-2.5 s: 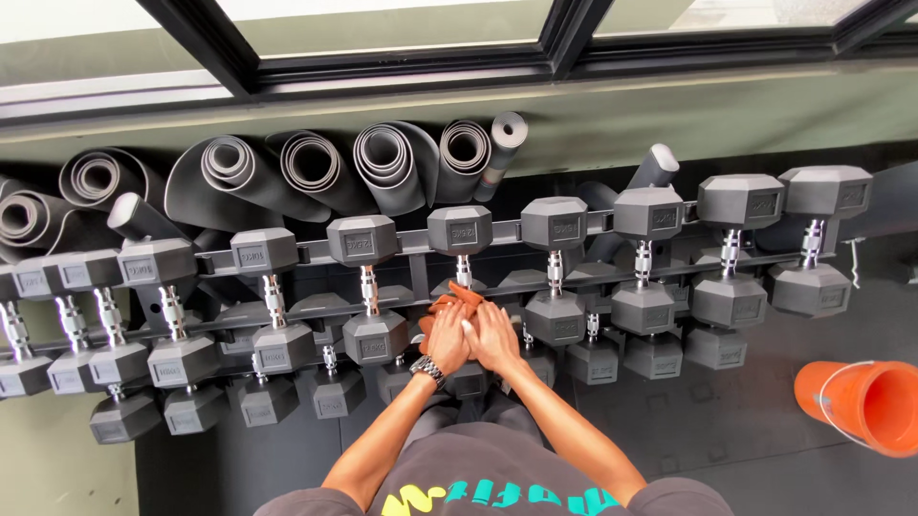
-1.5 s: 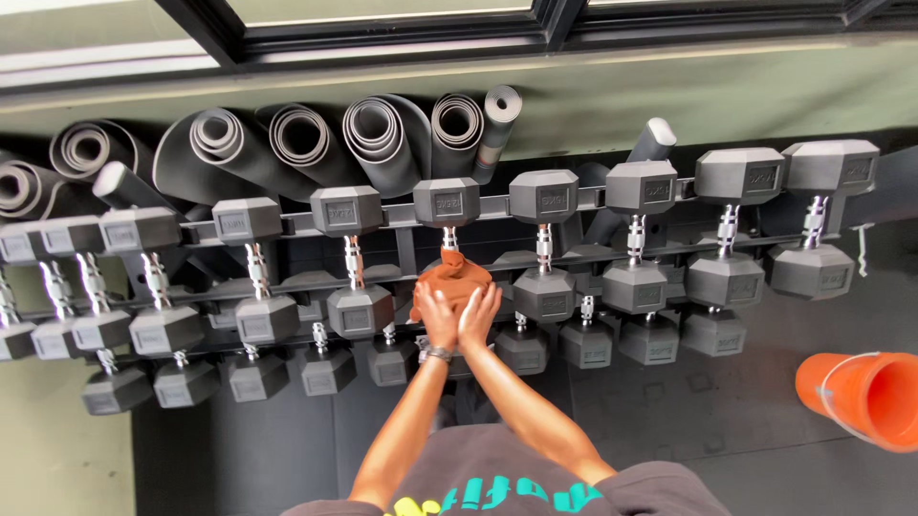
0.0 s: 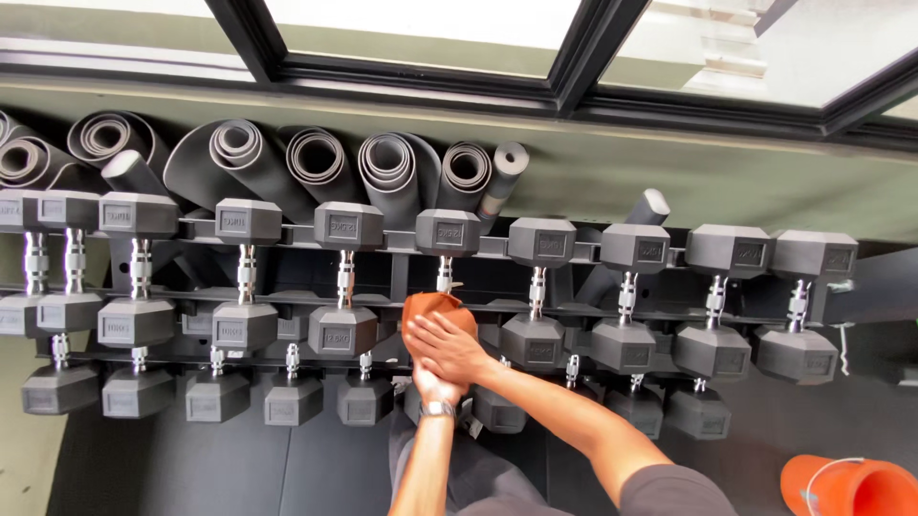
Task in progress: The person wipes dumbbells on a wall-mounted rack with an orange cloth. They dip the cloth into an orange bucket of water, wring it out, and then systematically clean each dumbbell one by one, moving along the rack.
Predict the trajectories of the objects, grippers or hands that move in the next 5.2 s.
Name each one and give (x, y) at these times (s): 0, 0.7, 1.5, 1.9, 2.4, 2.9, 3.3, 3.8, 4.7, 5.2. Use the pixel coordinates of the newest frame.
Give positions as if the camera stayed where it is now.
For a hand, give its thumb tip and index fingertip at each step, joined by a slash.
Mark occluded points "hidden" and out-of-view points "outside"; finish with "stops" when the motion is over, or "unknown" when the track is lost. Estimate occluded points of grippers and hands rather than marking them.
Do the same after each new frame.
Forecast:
orange cloth: (435, 315) (438, 323) (435, 332) (434, 338) (411, 275) (381, 221) (368, 211) (382, 249) (380, 214) (364, 214)
left hand: (416, 344)/(421, 319) (428, 336)/(434, 318) (416, 330)/(422, 317) (435, 362)/(442, 354) (393, 292)/(391, 274) (371, 232)/(363, 217) (366, 227)/(359, 213) (375, 203)/(375, 211) (372, 214)/(368, 206) (378, 220)/(362, 209)
right hand: (418, 362)/(405, 334) (424, 359)/(411, 342) (411, 365)/(405, 352) (444, 367)/(428, 342) (439, 298)/(436, 285) (375, 229)/(390, 211) (364, 221)/(372, 209) (382, 207)/(378, 210) (381, 220)/(387, 209) (360, 212)/(366, 216)

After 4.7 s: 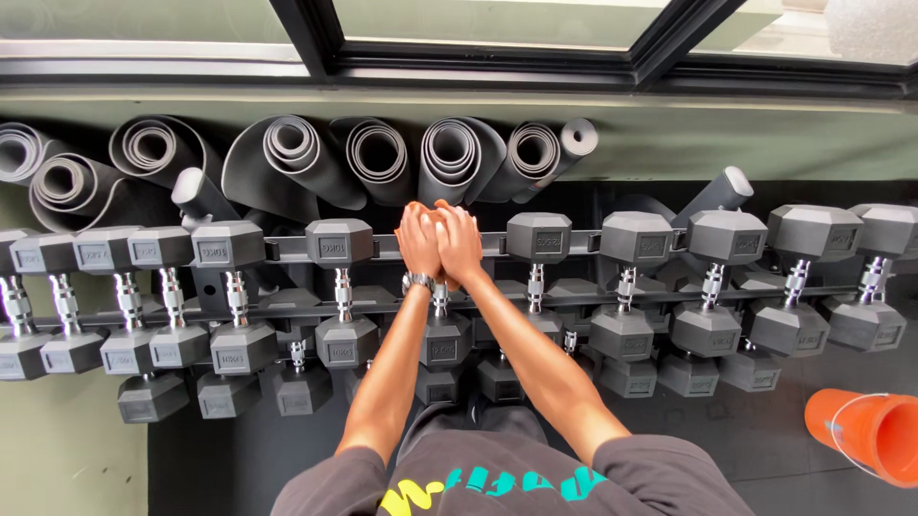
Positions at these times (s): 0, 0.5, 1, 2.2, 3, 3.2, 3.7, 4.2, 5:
orange cloth: (435, 219) (419, 222) (438, 248) (449, 228) (435, 308) (436, 312) (432, 320) (437, 305) (443, 314)
left hand: (426, 219)/(419, 208) (435, 228)/(416, 216) (431, 225)/(425, 220) (437, 227)/(409, 218) (431, 321)/(417, 309) (430, 305)/(426, 298) (426, 296)/(429, 302) (438, 320)/(437, 300) (421, 330)/(414, 315)
right hand: (439, 229)/(442, 213) (416, 223)/(420, 223) (419, 202)/(424, 229) (452, 241)/(474, 219) (439, 331)/(453, 305) (430, 307)/(445, 296) (431, 290)/(435, 301) (432, 305)/(452, 293) (408, 345)/(417, 323)

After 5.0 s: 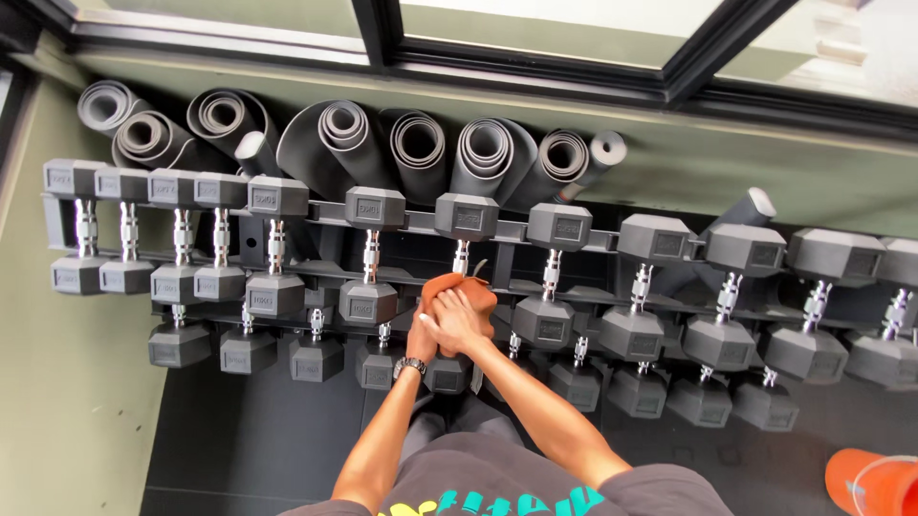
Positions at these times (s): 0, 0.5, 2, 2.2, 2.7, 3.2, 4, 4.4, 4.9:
orange cloth: (460, 298) (458, 307) (457, 297) (464, 297) (458, 296) (464, 290) (466, 311) (422, 229) (407, 212)
left hand: (437, 310)/(432, 297) (433, 301)/(436, 291) (457, 330)/(470, 307) (476, 322)/(487, 306) (464, 326)/(477, 299) (475, 319)/(484, 299) (445, 309)/(442, 303) (380, 237)/(358, 220) (395, 206)/(394, 194)
right hand: (424, 321)/(435, 303) (444, 308)/(444, 294) (479, 302)/(475, 292) (495, 305)/(475, 293) (475, 300)/(477, 292) (492, 309)/(482, 287) (485, 312)/(474, 300) (441, 244)/(456, 236) (410, 178)/(418, 195)

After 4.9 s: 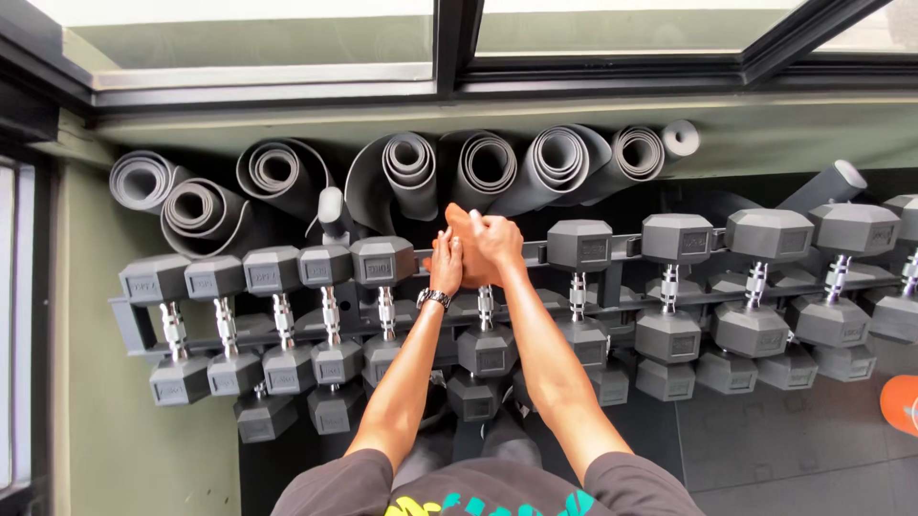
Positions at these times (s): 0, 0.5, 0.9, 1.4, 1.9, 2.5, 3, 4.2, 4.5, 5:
orange cloth: (470, 247) (462, 252) (449, 275) (464, 236) (489, 272) (497, 248) (485, 287) (482, 238) (484, 205) (505, 319)
left hand: (455, 242)/(448, 229) (469, 274)/(469, 246) (452, 226)/(459, 218) (435, 243)/(422, 223) (455, 256)/(452, 235) (469, 251)/(455, 231) (483, 234)/(480, 236) (468, 228)/(445, 214) (479, 226)/(451, 214) (492, 335)/(482, 312)
right hand: (473, 214)/(480, 227) (493, 277)/(498, 266) (461, 230)/(460, 225) (441, 240)/(437, 219) (455, 249)/(471, 253) (467, 246)/(480, 229) (491, 231)/(482, 237) (492, 232)/(510, 208) (498, 232)/(512, 212) (500, 334)/(517, 309)

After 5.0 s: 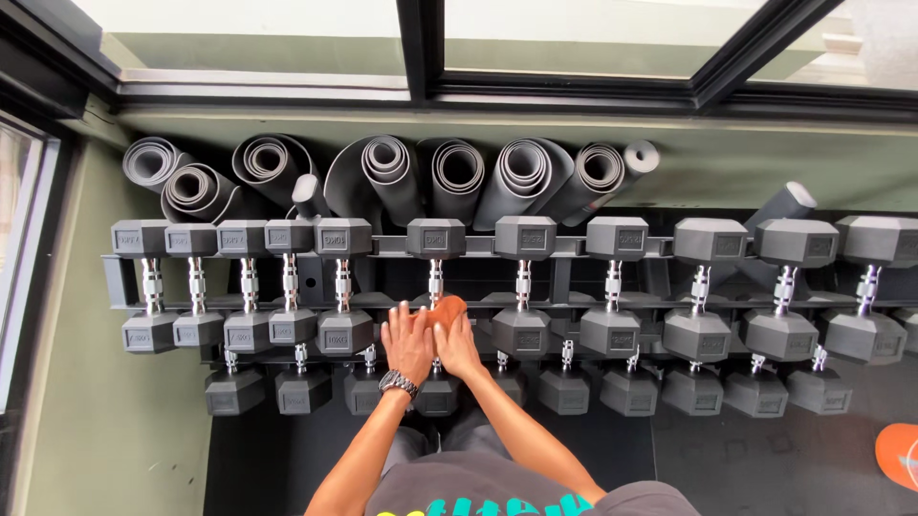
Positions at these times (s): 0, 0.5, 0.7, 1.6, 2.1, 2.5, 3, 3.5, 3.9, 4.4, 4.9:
orange cloth: (443, 314) (447, 315) (441, 341) (471, 331) (484, 362) (470, 320) (471, 352) (466, 339) (429, 352) (419, 361) (320, 278)
left hand: (428, 328)/(420, 305) (429, 342)/(426, 315) (415, 351)/(411, 329) (446, 352)/(441, 343) (431, 374)/(435, 372) (432, 395)/(436, 394) (430, 406)/(430, 405) (435, 417)/(437, 418) (414, 399)/(420, 395) (398, 382)/(404, 382) (321, 323)/(287, 311)
right hand: (437, 328)/(458, 306) (434, 325)/(445, 306) (429, 377)/(430, 348) (486, 322)/(486, 315) (476, 401)/(466, 375) (440, 365)/(440, 354) (474, 392)/(454, 373) (484, 388)/(478, 377) (427, 393)/(413, 381) (425, 379)/(408, 372) (303, 312)/(298, 297)

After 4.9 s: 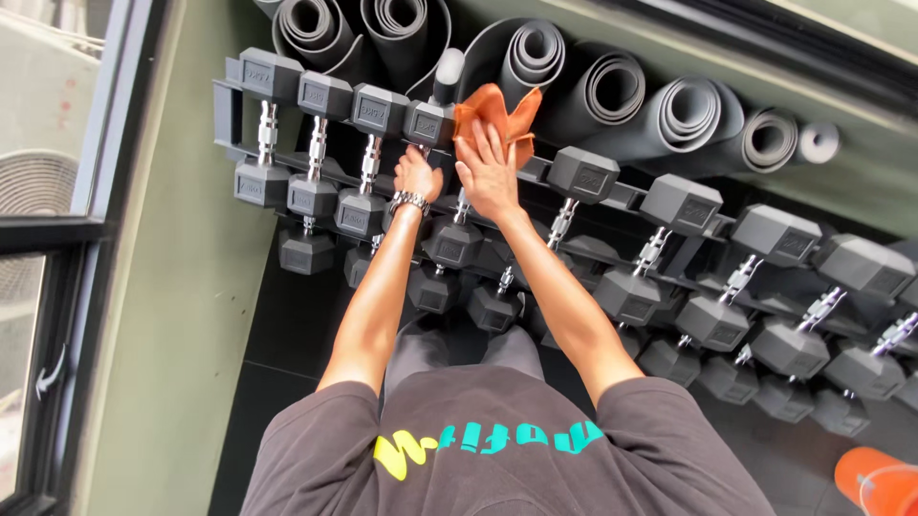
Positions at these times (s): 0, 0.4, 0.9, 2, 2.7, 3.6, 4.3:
orange cloth: (496, 123) (488, 94) (496, 106) (508, 122) (510, 130) (524, 73) (488, 110)
small black hex dumbbell: (419, 163) (419, 163) (419, 163) (419, 163) (411, 157) (375, 162) (336, 148)
left hand: (437, 174)/(408, 149) (430, 169)/(411, 141) (425, 148)/(416, 152) (433, 144)/(418, 149) (432, 147)/(420, 150) (394, 160)/(390, 159) (360, 123)/(348, 121)
right hand: (465, 154)/(465, 136) (495, 97)/(495, 90) (518, 118)/(506, 114) (461, 109)/(465, 109) (460, 113)/(467, 109) (468, 101)/(475, 92) (458, 141)/(467, 124)

